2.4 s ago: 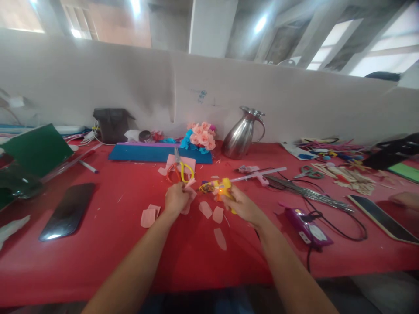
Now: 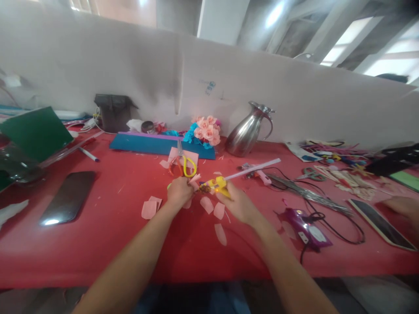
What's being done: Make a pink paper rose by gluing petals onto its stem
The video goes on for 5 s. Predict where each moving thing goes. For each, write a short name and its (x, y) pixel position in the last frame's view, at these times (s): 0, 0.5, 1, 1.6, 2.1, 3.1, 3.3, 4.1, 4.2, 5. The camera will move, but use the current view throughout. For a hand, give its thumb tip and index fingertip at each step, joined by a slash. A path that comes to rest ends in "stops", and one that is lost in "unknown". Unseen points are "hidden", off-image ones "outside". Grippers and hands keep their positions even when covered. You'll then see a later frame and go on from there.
pink paper rose on stem: (194, 180) (192, 174) (198, 175) (205, 169) (204, 169) (208, 172) stops
yellow hot glue gun: (219, 185) (245, 184) (247, 189) stops
pink paper petal: hidden hidden (202, 182) (218, 171) (216, 172) (211, 171) stops
left hand: (190, 188)/(190, 188) (194, 184)/(193, 185) (200, 184)/(197, 185) (206, 177)/(207, 183) (206, 179)/(205, 183) (206, 180)/(208, 178) (205, 180)/(207, 179) (206, 181)/(208, 178) (206, 180)/(209, 179) (207, 179)/(208, 182)
right hand: (219, 193)/(217, 181) (244, 184)/(245, 190) (208, 181)/(200, 183) (223, 169)/(218, 173) (221, 170)/(215, 174) (216, 173)/(211, 178) (216, 172)/(210, 176) (214, 177)/(210, 173) (212, 177)/(208, 172) (207, 178)/(203, 176)

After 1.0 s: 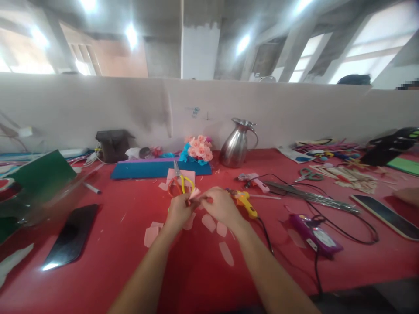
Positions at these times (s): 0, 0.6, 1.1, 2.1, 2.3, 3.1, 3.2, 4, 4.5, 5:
pink paper rose on stem: (194, 194) (199, 187) stops
pink paper petal: (198, 201) (211, 188) (208, 188) (204, 189) (204, 189) (201, 189) (201, 188) (202, 187) hidden hidden
left hand: (197, 202)/(195, 204) (200, 195)/(203, 201) (201, 197)/(202, 200) (201, 198)/(203, 196) (201, 198)/(203, 196) (201, 198)/(203, 195) (202, 198)/(204, 196) (201, 197)/(204, 199) (201, 197)/(203, 195) (201, 196)/(203, 194)
right hand: (203, 199)/(197, 201) (215, 185)/(212, 190) (213, 187)/(209, 191) (208, 190)/(205, 195) (208, 189)/(204, 193) (208, 194)/(204, 191) (206, 194)/(202, 190) (201, 196)/(198, 194) (203, 193)/(201, 188) (202, 195)/(200, 192)

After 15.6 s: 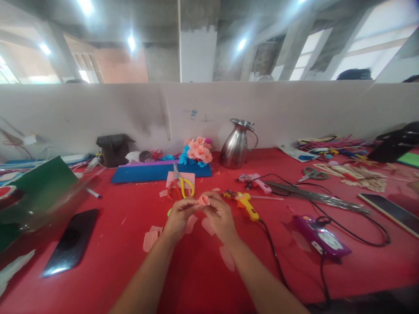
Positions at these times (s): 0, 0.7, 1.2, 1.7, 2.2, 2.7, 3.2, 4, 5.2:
right hand: (200, 204)/(198, 206) (208, 200)/(209, 192) (207, 201)/(207, 193) (207, 201)/(212, 191) (198, 204)/(198, 208) (198, 204)/(198, 203) (203, 206)/(203, 198) (213, 200)/(205, 200) (207, 197)/(206, 195)

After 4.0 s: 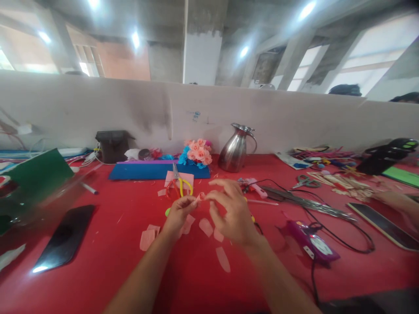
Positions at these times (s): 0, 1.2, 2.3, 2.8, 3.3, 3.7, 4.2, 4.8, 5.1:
pink paper rose on stem: (201, 196) (200, 199) (200, 199) (199, 199) (200, 197) (188, 189) (187, 189) (172, 186) (179, 187)
left hand: (197, 203)/(197, 203) (197, 204)/(198, 203) (197, 203)/(198, 203) (197, 203)/(197, 202) (197, 202)/(196, 202) (191, 197)/(189, 199) (189, 196)/(186, 198) (174, 194)/(171, 196) (181, 197)/(178, 199)
right hand: (213, 201)/(206, 201) (208, 197)/(207, 196) (208, 196)/(205, 198) (204, 202)/(202, 201) (214, 193)/(210, 191) (205, 206)/(200, 205) (201, 208)/(196, 206) (192, 218)/(192, 219) (194, 216)/(189, 213)

